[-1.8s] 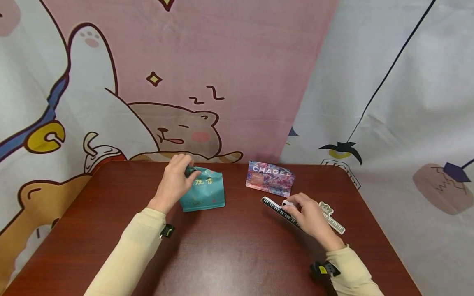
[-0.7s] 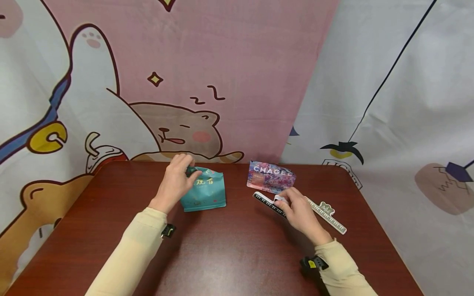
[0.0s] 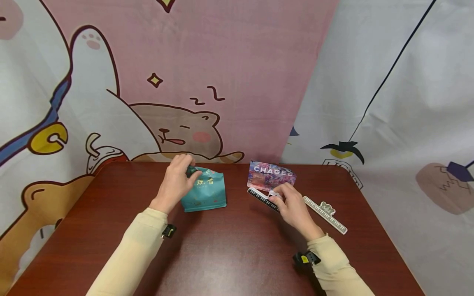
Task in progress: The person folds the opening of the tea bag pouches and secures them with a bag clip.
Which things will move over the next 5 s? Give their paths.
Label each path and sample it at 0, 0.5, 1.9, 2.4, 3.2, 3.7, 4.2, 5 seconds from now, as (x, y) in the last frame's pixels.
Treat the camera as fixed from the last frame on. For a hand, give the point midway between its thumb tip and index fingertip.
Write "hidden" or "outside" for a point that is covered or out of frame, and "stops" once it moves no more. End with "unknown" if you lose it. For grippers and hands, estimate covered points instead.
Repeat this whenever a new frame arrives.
black and white piano-key bag clip: (268, 200) (263, 195) (248, 184) (245, 181) (241, 178) (238, 178) (235, 177) (231, 176)
right hand: (277, 197) (272, 192) (256, 180) (252, 177) (247, 173) (244, 173) (242, 173) (237, 172)

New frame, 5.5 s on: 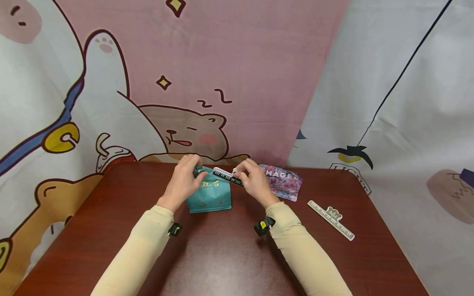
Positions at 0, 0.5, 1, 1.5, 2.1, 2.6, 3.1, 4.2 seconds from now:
black and white piano-key bag clip: (233, 178) (231, 177) (228, 176) (224, 174) (222, 174) (221, 174) (219, 173) (216, 172)
right hand: (240, 172) (237, 172) (235, 171) (231, 169) (229, 169) (229, 169) (226, 169) (223, 168)

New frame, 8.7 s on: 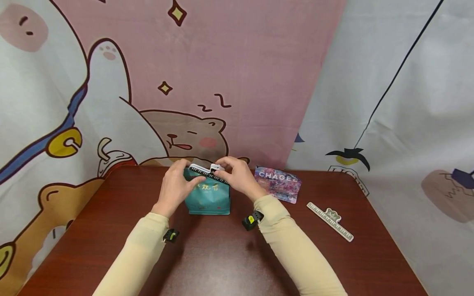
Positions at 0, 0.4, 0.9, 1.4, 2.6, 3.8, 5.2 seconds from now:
left hand: (203, 173) (205, 171) (209, 170) (215, 168) (240, 174) (260, 177) (275, 179)
right hand: (220, 170) (224, 171) (236, 173) (249, 180) (273, 188) (297, 185) (305, 181)

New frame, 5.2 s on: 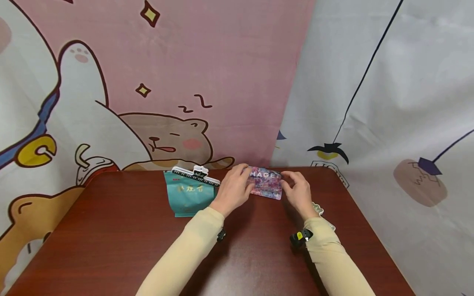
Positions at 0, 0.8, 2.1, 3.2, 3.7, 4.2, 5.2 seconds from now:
left hand: (258, 177) (267, 176) (270, 174) (275, 178) stops
right hand: (288, 178) (286, 178) (282, 175) (279, 181) stops

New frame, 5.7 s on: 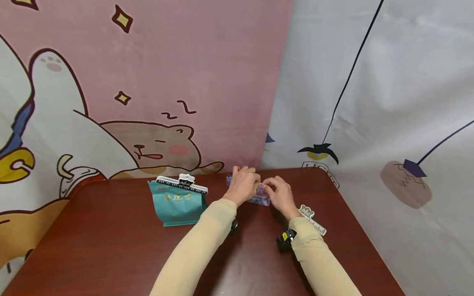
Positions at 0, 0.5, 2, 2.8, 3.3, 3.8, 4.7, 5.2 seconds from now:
right hand: (268, 186) (270, 187) (276, 188) (270, 187) (271, 186) (271, 187) (282, 192) (291, 198)

